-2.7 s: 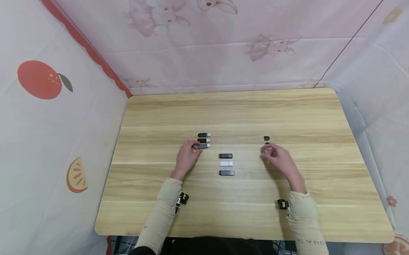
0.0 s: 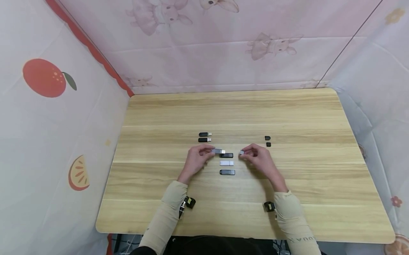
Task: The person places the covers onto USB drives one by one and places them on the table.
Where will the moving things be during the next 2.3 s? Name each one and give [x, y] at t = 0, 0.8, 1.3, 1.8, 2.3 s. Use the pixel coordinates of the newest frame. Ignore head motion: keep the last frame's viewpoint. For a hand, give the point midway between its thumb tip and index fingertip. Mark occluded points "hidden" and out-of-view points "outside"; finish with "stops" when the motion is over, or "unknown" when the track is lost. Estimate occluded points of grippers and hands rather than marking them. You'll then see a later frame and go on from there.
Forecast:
gray USB cap: [242, 153] [234, 153] stops
left hand: [212, 152] [217, 152] stops
right hand: [239, 155] [231, 155] [228, 155] stops

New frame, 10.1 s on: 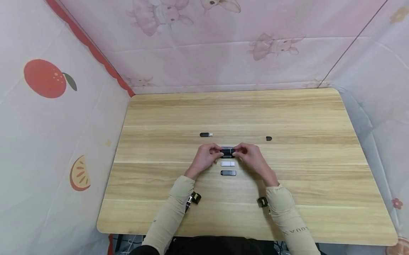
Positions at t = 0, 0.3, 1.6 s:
black rectangular USB drive: [227, 151] [227, 147] [226, 142]
black square USB cap: [233, 151] [233, 147] [232, 142]
left hand: [220, 152] [221, 149] [219, 141]
right hand: [230, 152] [231, 149] [230, 141]

